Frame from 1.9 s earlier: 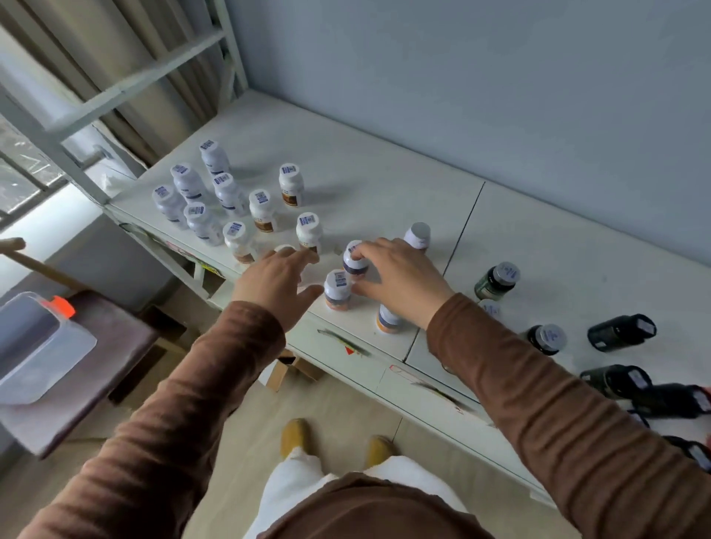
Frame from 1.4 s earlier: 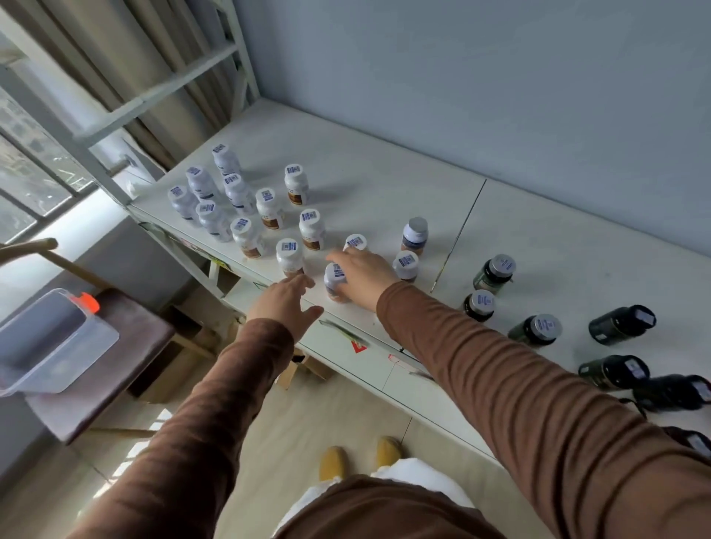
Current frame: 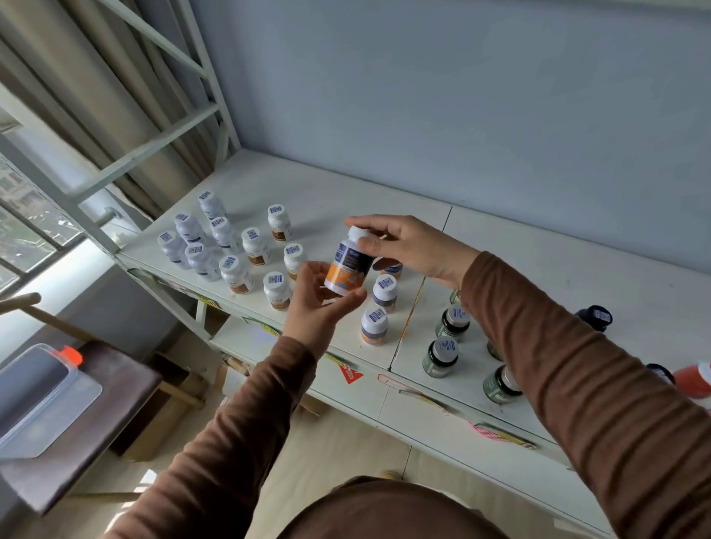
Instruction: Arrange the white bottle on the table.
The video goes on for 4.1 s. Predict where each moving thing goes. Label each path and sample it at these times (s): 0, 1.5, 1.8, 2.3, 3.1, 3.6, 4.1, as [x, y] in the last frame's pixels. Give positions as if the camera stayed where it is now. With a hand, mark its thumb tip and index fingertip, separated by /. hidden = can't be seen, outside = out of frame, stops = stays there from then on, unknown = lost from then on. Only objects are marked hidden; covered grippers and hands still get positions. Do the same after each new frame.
white bottle with blue and orange label: [350, 262] [324, 305] stops
white bottle with blue and orange label: [336, 279] [336, 279] [337, 278] [357, 230] [384, 223] [364, 236] [341, 272]
left hand: [364, 292]/[338, 277] [311, 275]/[306, 256] [317, 273]/[316, 255] [354, 262]/[338, 236] [388, 252]/[381, 249] [377, 273]/[341, 246] [306, 281]/[310, 266]
right hand: [357, 241]/[346, 225] [340, 264]/[342, 250] [339, 278]/[336, 260] [366, 216]/[367, 213] [391, 185]/[383, 192] [375, 214]/[364, 202] [342, 269]/[338, 256]

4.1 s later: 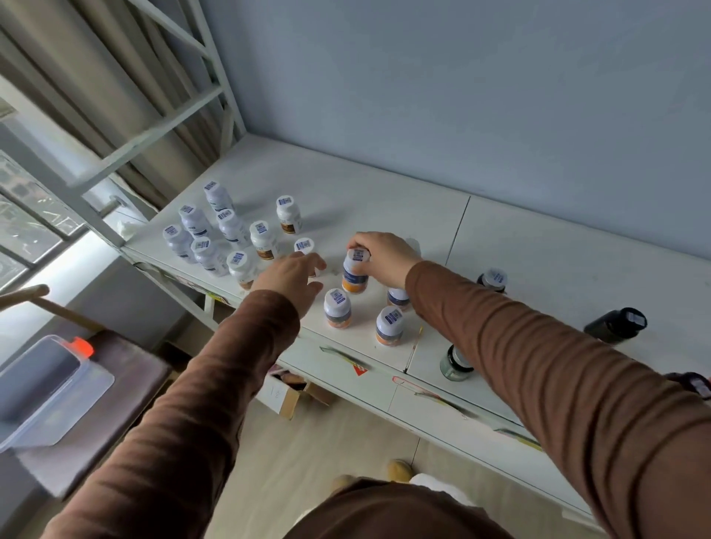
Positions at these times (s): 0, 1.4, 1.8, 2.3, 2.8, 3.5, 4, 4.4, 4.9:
white bottle with blue and orange label: [390, 325] [387, 326] [399, 307] [417, 292] [403, 304] [388, 325] stops
white bottle with blue and orange label: [399, 297] [399, 297] [399, 297] [399, 297] [399, 297] [399, 297] [399, 297] [406, 277] [430, 237]
left hand: [319, 281]/[322, 265] [380, 350]/[374, 314] [412, 338]/[390, 311] [406, 306]/[425, 308] [416, 346]/[387, 302] [374, 351]/[366, 322] [378, 293]/[377, 273] [392, 295]/[383, 267] [405, 243]/[422, 263]
right hand: [356, 267]/[351, 253] [396, 327]/[386, 312] [403, 299]/[402, 286] [417, 252]/[421, 270] [412, 296]/[409, 274] [395, 326]/[386, 306] [412, 283]/[411, 265] [409, 275]/[403, 259] [442, 209]/[434, 212]

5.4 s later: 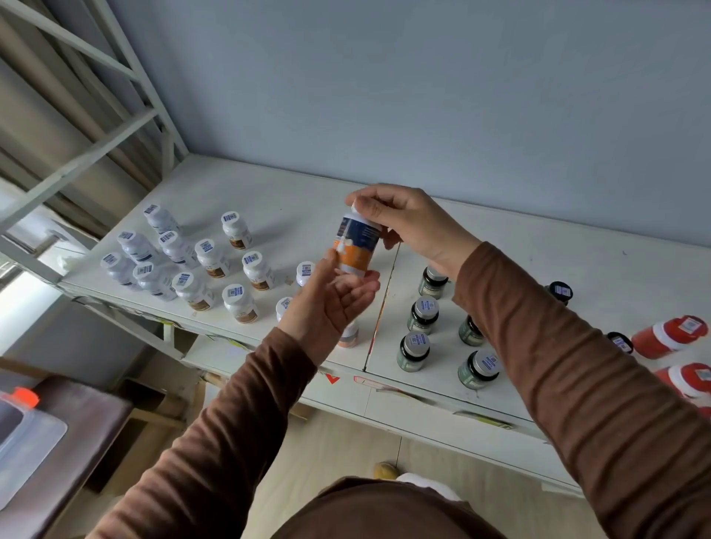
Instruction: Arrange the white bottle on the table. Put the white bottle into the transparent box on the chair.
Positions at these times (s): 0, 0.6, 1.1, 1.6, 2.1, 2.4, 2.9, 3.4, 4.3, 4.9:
white bottle with blue and orange label: [358, 239] [355, 258] [356, 290] stops
white bottle with blue and orange label: [355, 255] [355, 255] [355, 255] [355, 255] [368, 246] [385, 205] [374, 212] [365, 214] [100, 392] outside
left hand: [339, 251]/[363, 271] [334, 296]/[328, 275] [327, 288]/[326, 274] [346, 256]/[344, 236] [353, 257]/[348, 233] [389, 235]/[369, 218] [347, 219]/[388, 232] [381, 246]/[349, 231] [121, 430]/[105, 399] outside
right hand: [357, 201]/[348, 206] [360, 254]/[359, 237] [358, 285]/[354, 275] [367, 249]/[365, 231] [377, 238]/[369, 233] [388, 184]/[386, 187] [365, 163]/[382, 186] [375, 186]/[361, 195] [84, 395]/[98, 363] outside

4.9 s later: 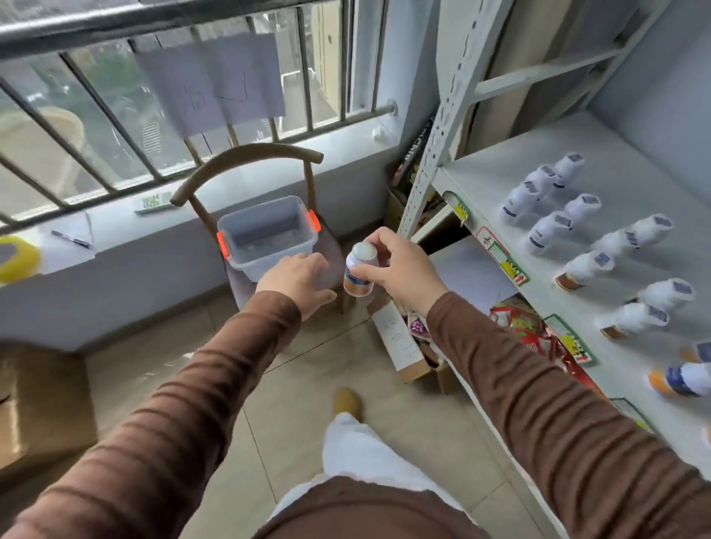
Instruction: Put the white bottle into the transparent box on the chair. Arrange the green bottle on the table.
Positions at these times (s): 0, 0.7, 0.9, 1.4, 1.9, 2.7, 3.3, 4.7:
white bottle with blue and orange label: [360, 270] [273, 203] [273, 211] [283, 228] stops
left hand: [335, 292]/[326, 271] [257, 221]/[253, 208] [256, 225]/[253, 214] [264, 241]/[261, 232] [271, 243]/[267, 235] [312, 244]/[320, 228] [557, 485]/[581, 444] outside
right hand: [350, 268]/[364, 250] [265, 207]/[274, 197] [268, 215]/[274, 206] [284, 230]/[286, 223] [289, 231]/[288, 221] [350, 261]/[364, 243] [591, 530]/[640, 510] outside

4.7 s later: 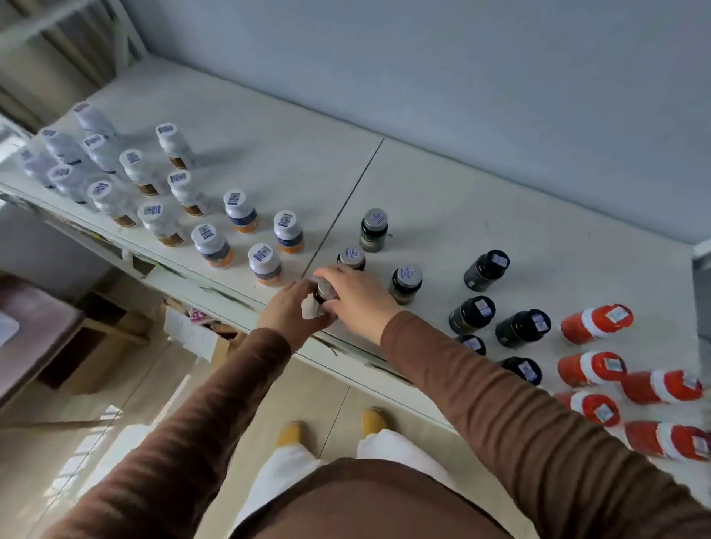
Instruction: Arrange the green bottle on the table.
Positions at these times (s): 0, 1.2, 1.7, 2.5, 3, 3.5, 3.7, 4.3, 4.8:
green bottle with silver cap: [323, 293] [350, 245] [339, 289] [334, 300] stops
green bottle with silver cap: [351, 261] hidden hidden [351, 263] [377, 194] [362, 198] [364, 200] [353, 265] [352, 268]
left hand: [333, 319]/[322, 293] [371, 278]/[336, 243] [317, 310]/[312, 276] [325, 256]/[327, 236] [352, 205]/[380, 223] [374, 233]/[339, 203] [375, 237]/[339, 207] [323, 255]/[322, 232] [351, 215]/[348, 185]
right hand: [328, 302]/[319, 273] [364, 222]/[346, 200] [330, 294]/[341, 267] [354, 260]/[350, 248] [379, 146]/[399, 178] [390, 178]/[370, 154] [387, 184]/[371, 161] [355, 262]/[349, 246] [391, 219]/[396, 188]

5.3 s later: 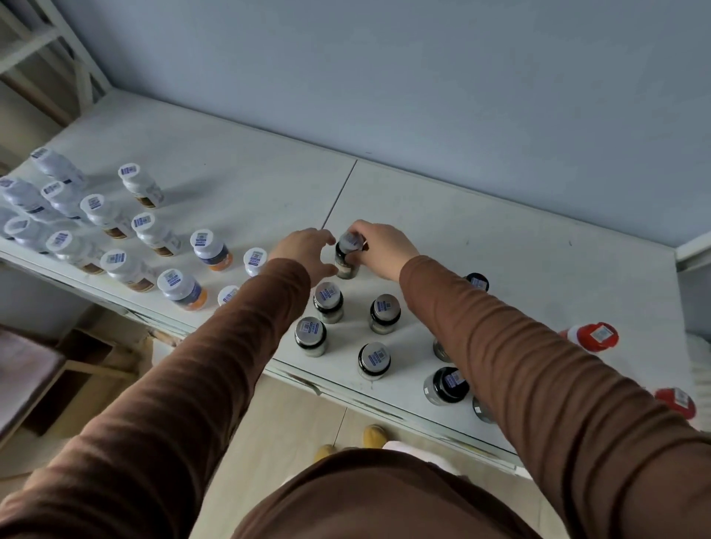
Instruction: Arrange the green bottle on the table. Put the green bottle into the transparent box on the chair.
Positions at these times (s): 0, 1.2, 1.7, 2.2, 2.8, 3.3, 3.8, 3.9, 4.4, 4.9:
green bottle with silver cap: [348, 255] [321, 213] [36, 359] outside outside outside outside outside outside outside
left hand: [335, 266]/[331, 239] [322, 247]/[318, 223] [79, 395]/[44, 354] outside outside outside outside outside outside outside
right hand: [351, 255]/[351, 236] [322, 179]/[313, 172] [39, 358]/[32, 320] outside outside outside outside outside outside outside

